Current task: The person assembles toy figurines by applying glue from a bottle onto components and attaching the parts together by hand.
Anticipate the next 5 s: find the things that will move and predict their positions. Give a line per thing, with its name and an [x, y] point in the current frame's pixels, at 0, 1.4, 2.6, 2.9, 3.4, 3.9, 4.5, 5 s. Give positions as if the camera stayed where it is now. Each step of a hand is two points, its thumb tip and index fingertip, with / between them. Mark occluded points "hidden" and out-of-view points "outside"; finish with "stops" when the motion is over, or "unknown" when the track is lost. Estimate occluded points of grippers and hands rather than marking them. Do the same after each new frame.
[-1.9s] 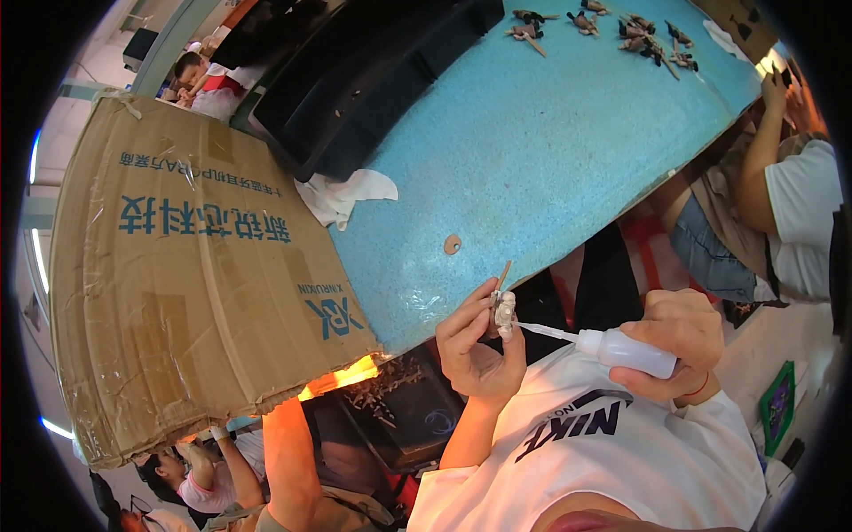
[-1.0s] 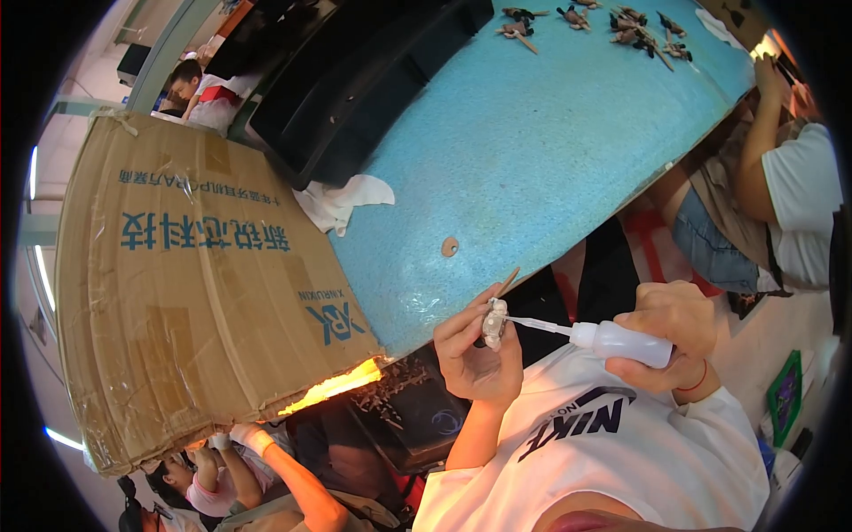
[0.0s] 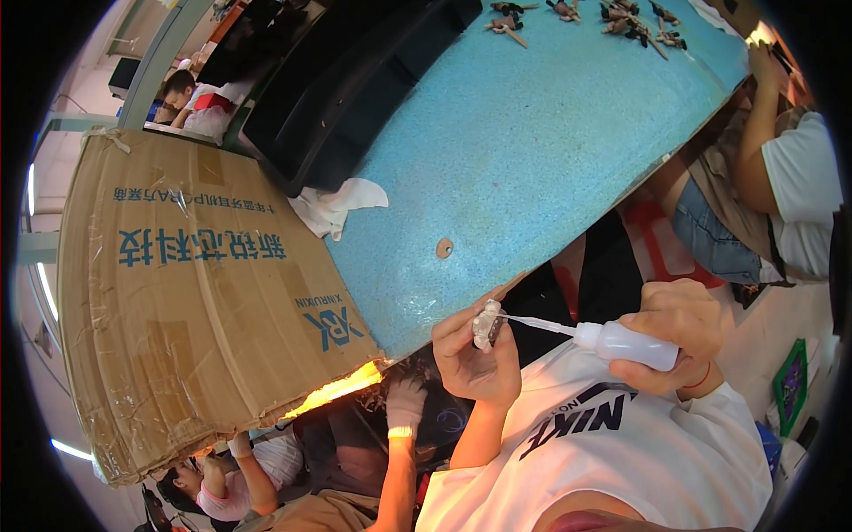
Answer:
white plastic glue bottle: [630, 346] [617, 365] [640, 323] [592, 192] [511, 154] stops
toy figurine with sword: [487, 325] [490, 325] [481, 327] [436, 317] [391, 331] [420, 327] [442, 321] [438, 323]
small tan disc part: [445, 249] [445, 249] [445, 249] [445, 249] [445, 249] [460, 279] [450, 329] [454, 327]
left hand: [505, 326]/[470, 329] [506, 327]/[478, 334] [500, 332]/[467, 329] [447, 322]/[431, 322] [401, 331]/[379, 324] [427, 323]/[399, 332] [450, 321]/[423, 329] [441, 324]/[422, 330]
right hand: [601, 364]/[625, 324] [590, 390]/[614, 346] [618, 356]/[641, 299] [583, 214]/[576, 189] [537, 179]/[534, 156] [465, 280]/[457, 274] [455, 329]/[450, 316] [460, 326]/[467, 316]

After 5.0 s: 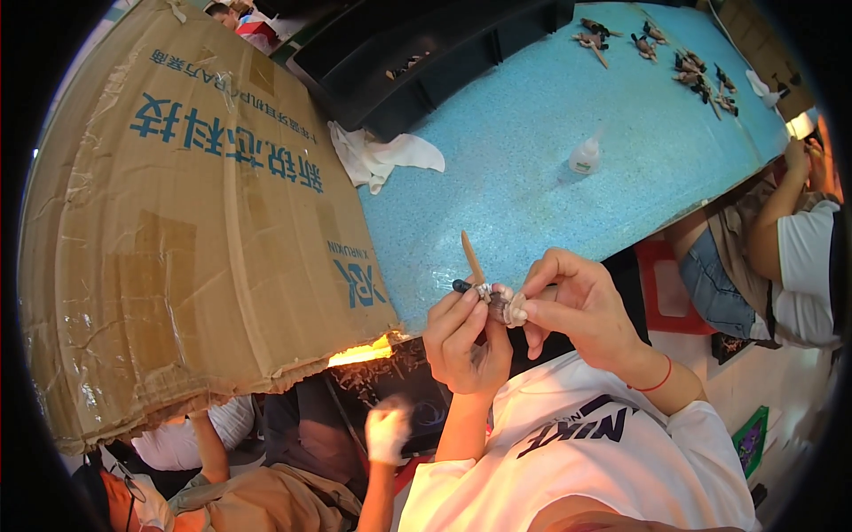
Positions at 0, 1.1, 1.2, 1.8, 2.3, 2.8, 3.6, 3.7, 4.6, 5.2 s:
toy figurine with sword: [495, 302] [513, 312] [520, 315] [523, 304] [523, 299] [532, 312] [543, 316] [545, 316] [556, 308] [568, 312]
small tan disc part: [516, 309] [528, 325] [535, 331] [535, 321] [503, 298] [515, 314] [544, 336] [545, 335] [563, 328] [572, 331]
left hand: [487, 305]/[478, 306] [517, 337]/[497, 305] [524, 337]/[503, 306] [530, 327]/[511, 293] [480, 303]/[511, 281] [486, 305]/[522, 297] [555, 335]/[534, 285] [548, 334]/[537, 286] [552, 329]/[550, 279] [568, 324]/[564, 282]
right hand: [527, 308]/[531, 299] [540, 320]/[532, 298] [546, 323]/[537, 301] [544, 321]/[539, 296] [538, 324]/[540, 277] [560, 331]/[554, 293] [567, 342]/[563, 277] [567, 340]/[562, 279] [573, 328]/[577, 274] [581, 333]/[586, 280]

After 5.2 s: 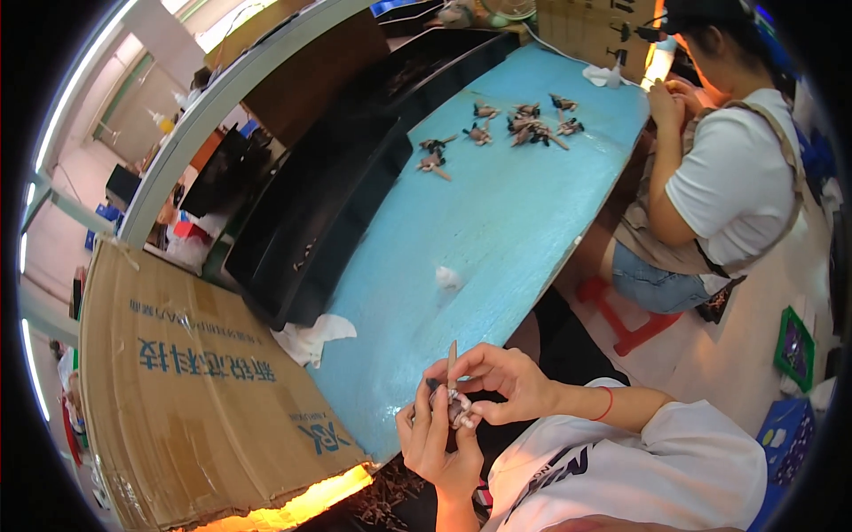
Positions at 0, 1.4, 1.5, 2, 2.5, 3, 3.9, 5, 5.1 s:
toy figurine with sword: [454, 406] [466, 401] [449, 401] [443, 406] [435, 411] [417, 392] hidden hidden hidden
small tan disc part: [463, 418] [468, 415] [446, 417] [421, 415] [412, 418] hidden hidden hidden hidden
left hand: [467, 412]/[439, 388] [485, 407]/[453, 377] [459, 423]/[442, 377] [394, 424]/[425, 387] [394, 420]/[417, 388] [376, 406]/[395, 385] [285, 264]/[272, 278] [302, 424]/[292, 423] [303, 425]/[294, 423]
right hand: [473, 416]/[452, 380] [486, 414]/[465, 364] [487, 419]/[472, 347] [501, 398]/[487, 331] [498, 394]/[477, 346] [501, 386]/[477, 356] [528, 323]/[521, 314] [487, 303]/[478, 301] [484, 308]/[474, 308]

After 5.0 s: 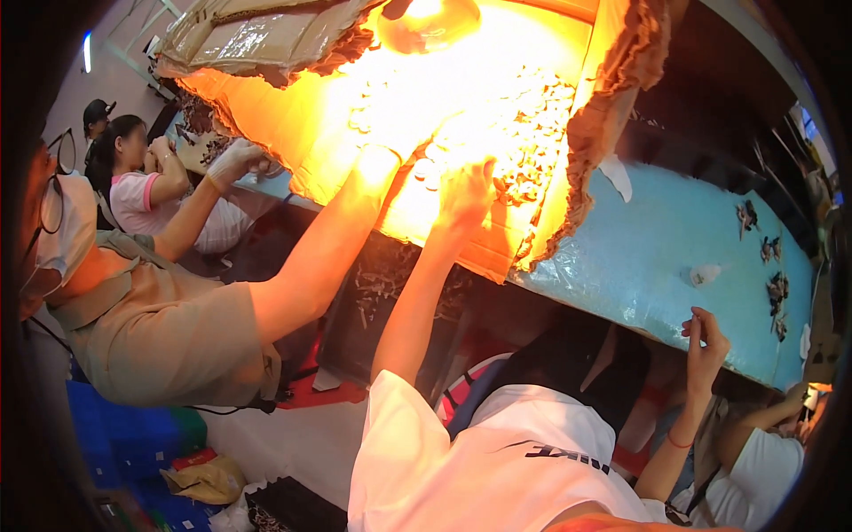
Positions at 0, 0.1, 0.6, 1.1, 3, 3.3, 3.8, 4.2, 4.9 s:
white plastic glue bottle: [703, 275] [703, 275] [703, 275] [703, 275] [703, 275] [707, 289] [708, 393] stops
toy figurine with sword: hidden hidden hidden [454, 153] [644, 322] [644, 313] [640, 312] [642, 318] [640, 322]
left hand: [491, 175]/[484, 163] [485, 176]/[480, 165] [476, 177]/[470, 169] [466, 168]/[461, 162] [642, 332]/[649, 321] [641, 325]/[641, 310] [636, 322]/[639, 302] [636, 324]/[642, 307] [631, 328]/[639, 310]
right hand: [697, 320]/[694, 311] [692, 319]/[689, 310] [678, 324]/[677, 317] unknown

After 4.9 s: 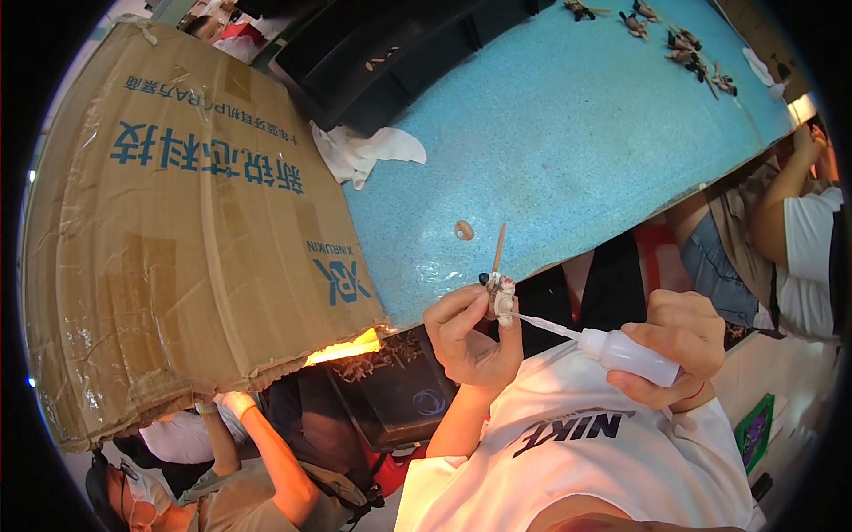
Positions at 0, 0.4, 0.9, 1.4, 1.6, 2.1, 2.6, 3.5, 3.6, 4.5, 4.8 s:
white plastic glue bottle: [631, 356] [645, 345] [635, 351] [639, 345] [636, 345] [630, 361] [628, 358] [670, 247] [642, 203] [543, 145] [543, 145]
toy figurine with sword: [502, 299] [499, 304] [499, 306] [497, 308] [498, 307] [502, 304] [499, 306] [468, 298] [438, 299] [428, 294] [461, 291]
small tan disc part: [463, 230] [463, 230] [463, 230] [463, 230] [463, 230] [463, 230] [463, 230] [463, 230] [463, 230] [470, 223] [506, 293]
left hand: [503, 306]/[482, 299] [512, 308]/[483, 302] [513, 309]/[481, 304] [514, 311]/[480, 304] [516, 310]/[483, 304] [516, 308]/[486, 299] [515, 309]/[482, 302] [479, 308]/[454, 293] [449, 308]/[430, 307] [440, 299]/[417, 299] [473, 293]/[441, 295]
right hand: [605, 373]/[627, 334] [616, 361]/[636, 325] [606, 367]/[629, 330] [608, 359]/[634, 321] [606, 361]/[631, 323] [600, 380]/[625, 342] [599, 376]/[623, 338] [663, 263]/[653, 237] [632, 224]/[625, 191] [483, 223]/[471, 219] [520, 293]/[503, 279]

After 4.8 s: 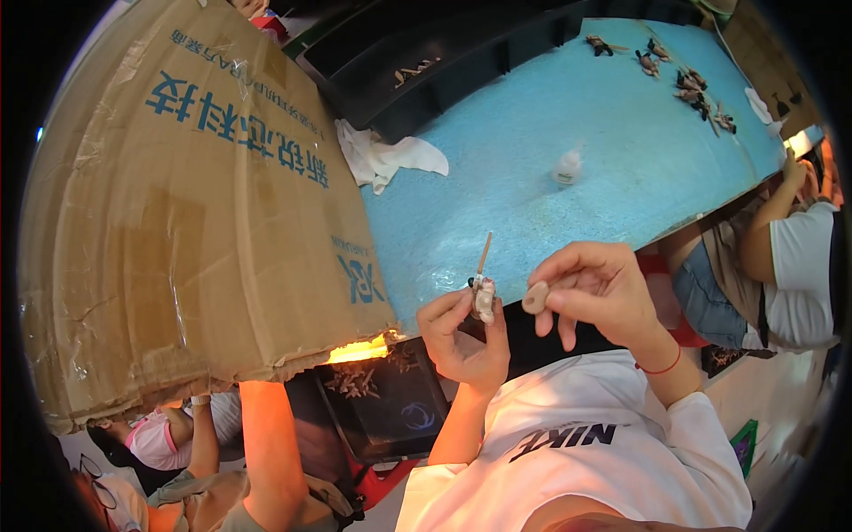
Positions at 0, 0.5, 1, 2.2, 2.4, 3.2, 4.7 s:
toy figurine with sword: [483, 298] [504, 297] [509, 295] [530, 287] [532, 292] [527, 287] [549, 308]
small tan disc part: [535, 298] [530, 302] [532, 299] [545, 300] [546, 305] [514, 285] [555, 322]
left hand: [493, 302]/[466, 300] [504, 310]/[491, 304] [502, 304]/[499, 302] [534, 316]/[521, 282] [536, 316]/[523, 289] [484, 297]/[526, 271] [575, 342]/[544, 276]
right hand: [549, 299]/[532, 285] [540, 300]/[533, 287] [535, 296]/[536, 275] [552, 300]/[543, 251] [551, 308]/[537, 243] [549, 310]/[557, 265] [587, 328]/[604, 230]

